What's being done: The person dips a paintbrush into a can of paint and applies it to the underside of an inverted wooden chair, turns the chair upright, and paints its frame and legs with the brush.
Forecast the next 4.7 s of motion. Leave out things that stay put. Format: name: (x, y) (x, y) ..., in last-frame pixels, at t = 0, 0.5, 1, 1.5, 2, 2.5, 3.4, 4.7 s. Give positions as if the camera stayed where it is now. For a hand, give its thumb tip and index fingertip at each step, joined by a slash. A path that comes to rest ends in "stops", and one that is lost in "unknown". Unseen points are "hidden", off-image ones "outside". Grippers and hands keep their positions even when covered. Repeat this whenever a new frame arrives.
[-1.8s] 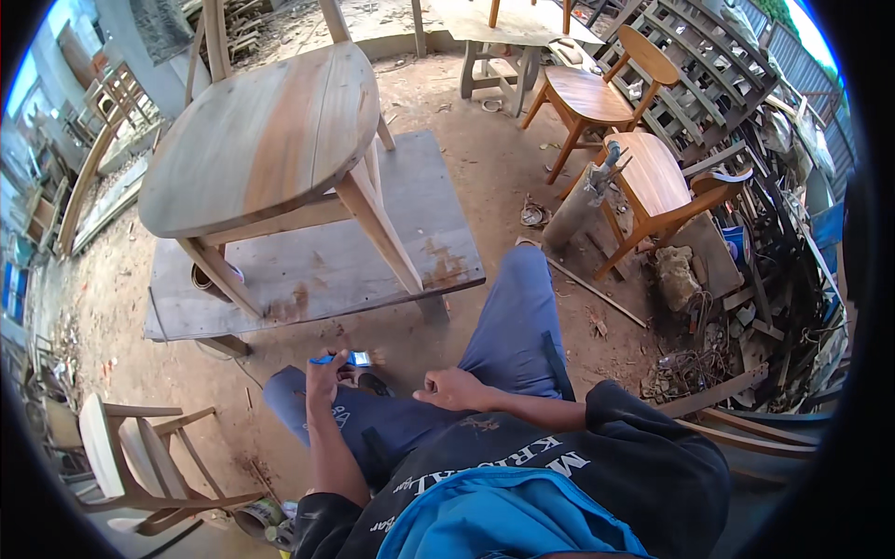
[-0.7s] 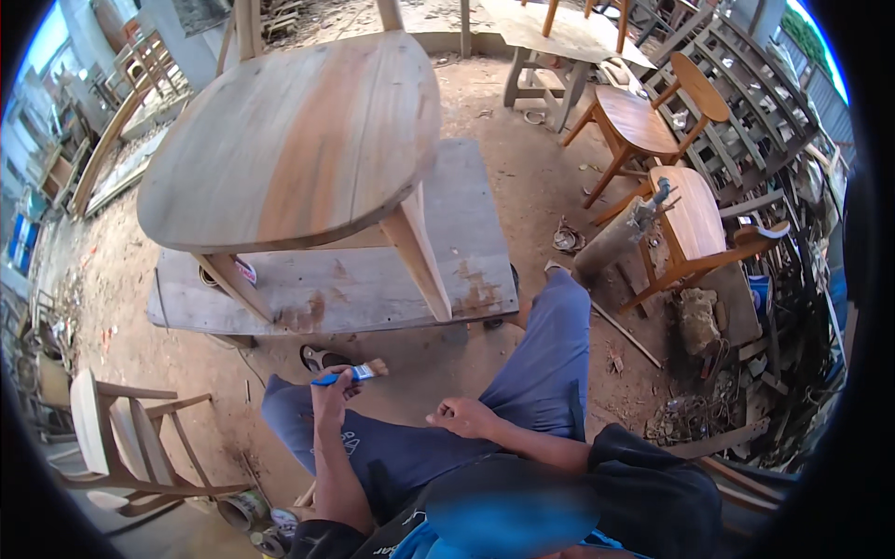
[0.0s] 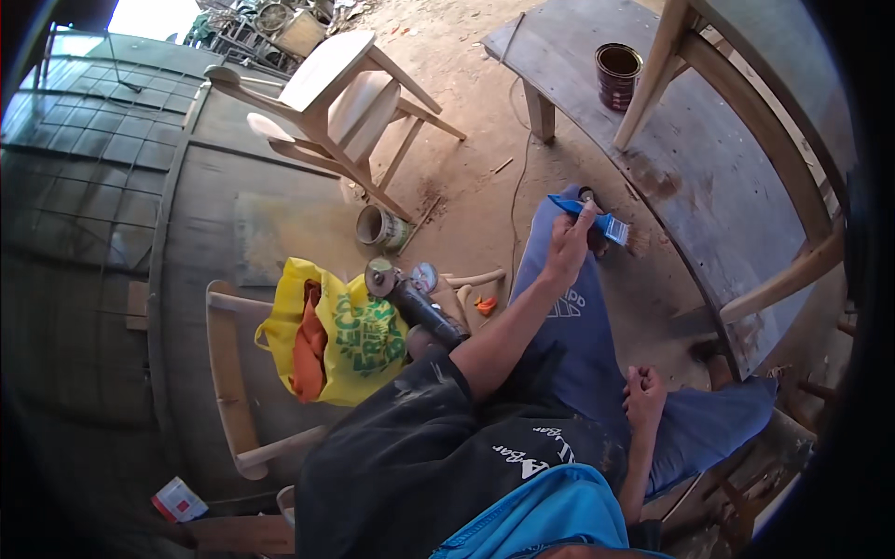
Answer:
blue-handled paintbrush: (598, 222) (445, 189) (597, 24) (603, 18) (616, 39) (574, 59) (767, 265) (754, 232)
left hand: (587, 202)/(595, 221) (433, 169)/(443, 181) (611, 29)/(603, 28) (615, 19)/(609, 25) (622, 44)/(612, 44) (557, 54)/(561, 59) (759, 243)/(773, 234) (756, 244)/(761, 225)
right hand: (632, 369)/(631, 377) (623, 366)/(622, 375) (634, 362)/(630, 372) (637, 355)/(633, 366) (638, 356)/(632, 367) (645, 359)/(638, 367) (735, 393)/(769, 397) (734, 392)/(767, 396)

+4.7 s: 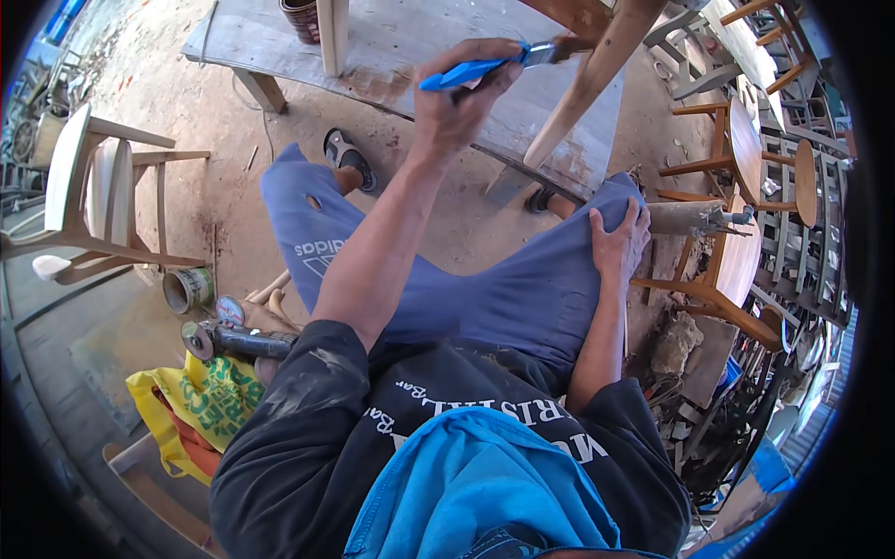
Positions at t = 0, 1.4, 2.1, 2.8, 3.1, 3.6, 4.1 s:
blue-handled paintbrush: (506, 59) outside outside outside outside outside outside
left hand: (516, 69)/(511, 48) outside outside outside outside outside outside

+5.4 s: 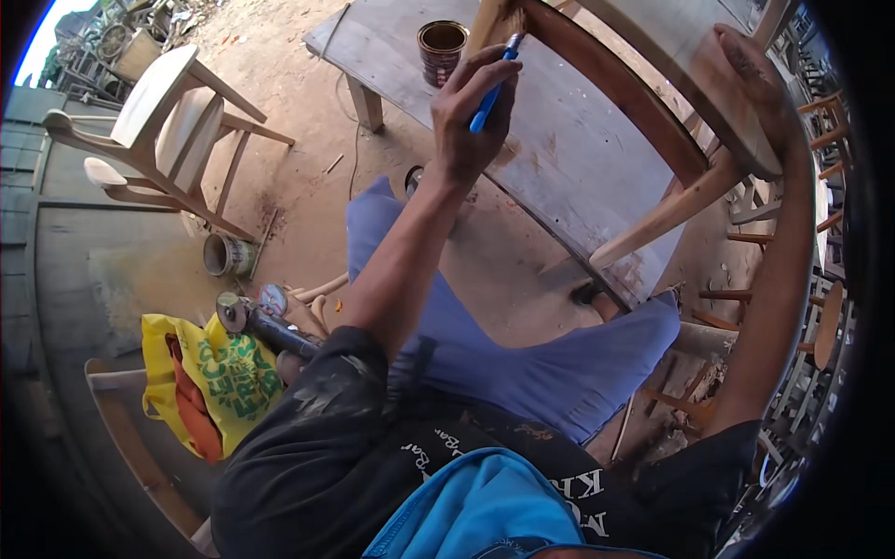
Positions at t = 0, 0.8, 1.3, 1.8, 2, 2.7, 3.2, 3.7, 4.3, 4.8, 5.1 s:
blue-handled paintbrush: (502, 73) (517, 63) (534, 58) (518, 44) (577, 100) (591, 114) (633, 155) (603, 125) (674, 110) (653, 86) (660, 107)
left hand: (518, 89)/(526, 78) (529, 74)/(525, 60) (567, 67)/(566, 65) (541, 57)/(539, 47) (576, 110)/(589, 97) (596, 141)/(614, 128) (643, 170)/(652, 156) (606, 142)/(619, 126) (686, 114)/(680, 117) (675, 101)/(676, 108) (676, 109)/(674, 122)
right hand: (734, 46)/(718, 37) (717, 53)/(718, 46) (714, 47)/(717, 45) (716, 54)/(713, 43) (718, 58)/(717, 47) (715, 47)/(718, 53) (732, 49)/(723, 48) (744, 43)/(725, 47) (757, 39)/(732, 42) stops

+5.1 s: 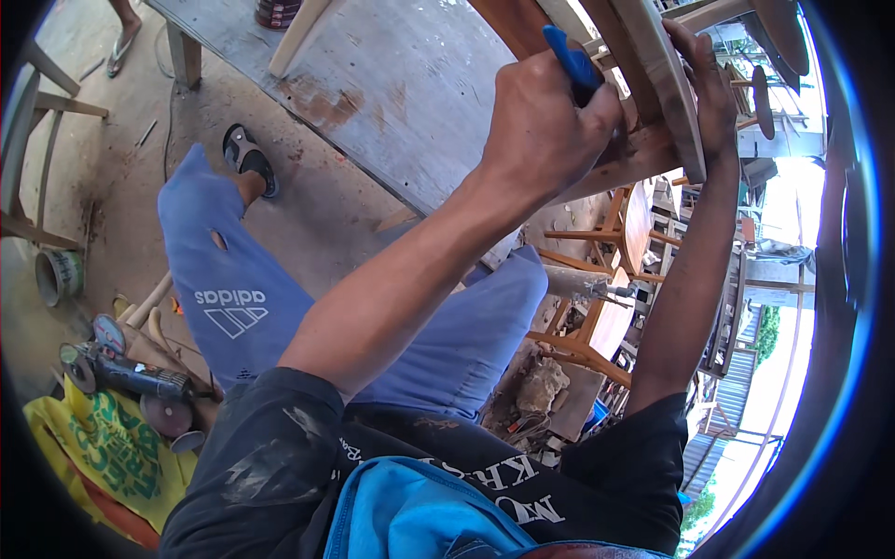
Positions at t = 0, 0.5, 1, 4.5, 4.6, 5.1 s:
blue-handled paintbrush: (583, 74) (598, 83) (518, 75) (568, 81) (583, 121) (495, 121)
left hand: (608, 82)/(597, 94) (607, 86)/(605, 100) (554, 50)/(572, 24) (580, 74)/(581, 67) (593, 105)/(591, 106) (493, 109)/(493, 101)
right hand: (706, 38)/(665, 23) (709, 33)/(666, 18) (715, 38)/(669, 21) (712, 38)/(668, 17) (709, 33)/(666, 20) (738, 65)/(696, 54)

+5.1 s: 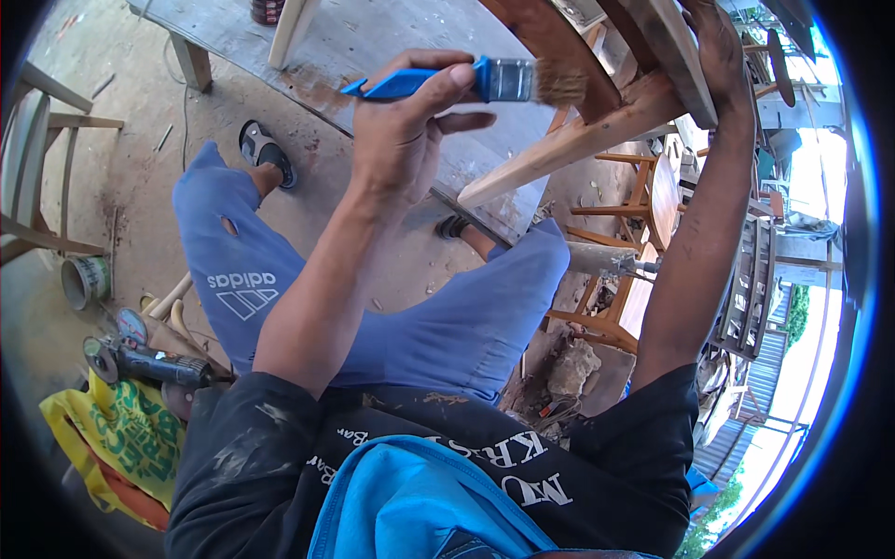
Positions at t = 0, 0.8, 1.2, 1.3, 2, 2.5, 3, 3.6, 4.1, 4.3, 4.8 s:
blue-handled paintbrush: (468, 80) (481, 96) (430, 155) (467, 145) outside outside outside outside (348, 196) (466, 245) (591, 165)
left hand: (462, 66)/(466, 61) (480, 88)/(487, 97) (440, 152)/(433, 160) (469, 145)/(462, 153) outside outside outside outside (294, 176)/(323, 181) (443, 250)/(455, 219) (568, 193)/(620, 180)
right hand: (733, 9)/(689, 3) outside outside outside outside outside outside outside (676, 190)/(662, 160) (531, 244)/(548, 238) (496, 245)/(523, 235)

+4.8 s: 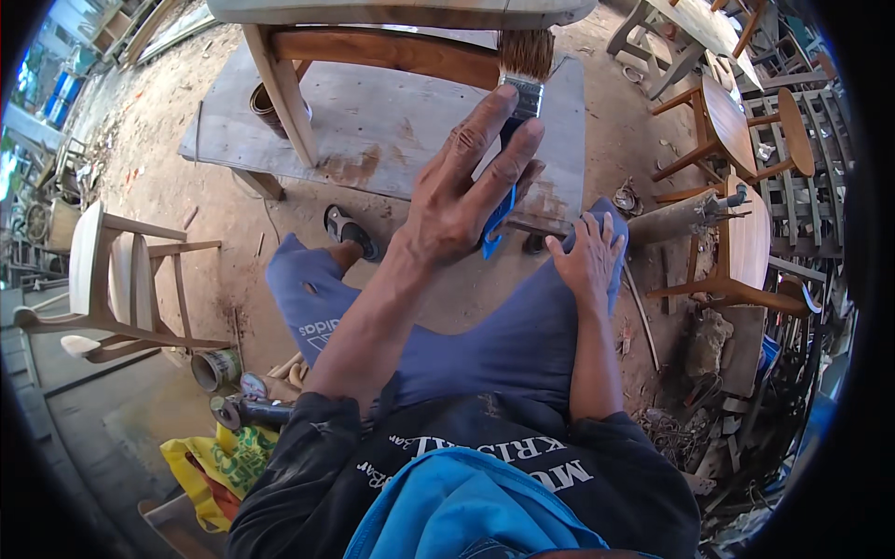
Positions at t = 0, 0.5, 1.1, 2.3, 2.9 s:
blue-handled paintbrush: (513, 133) (532, 149) (509, 179) (488, 243) (491, 251)
left hand: (520, 167)/(537, 131) (536, 166)/(565, 133) (502, 213)/(527, 184) (491, 244)/(500, 227) (487, 261)/(506, 240)
right hand: (554, 242)/(580, 223) (551, 238)/(575, 223) (552, 238)/(575, 224) (582, 278)/(620, 252) unknown

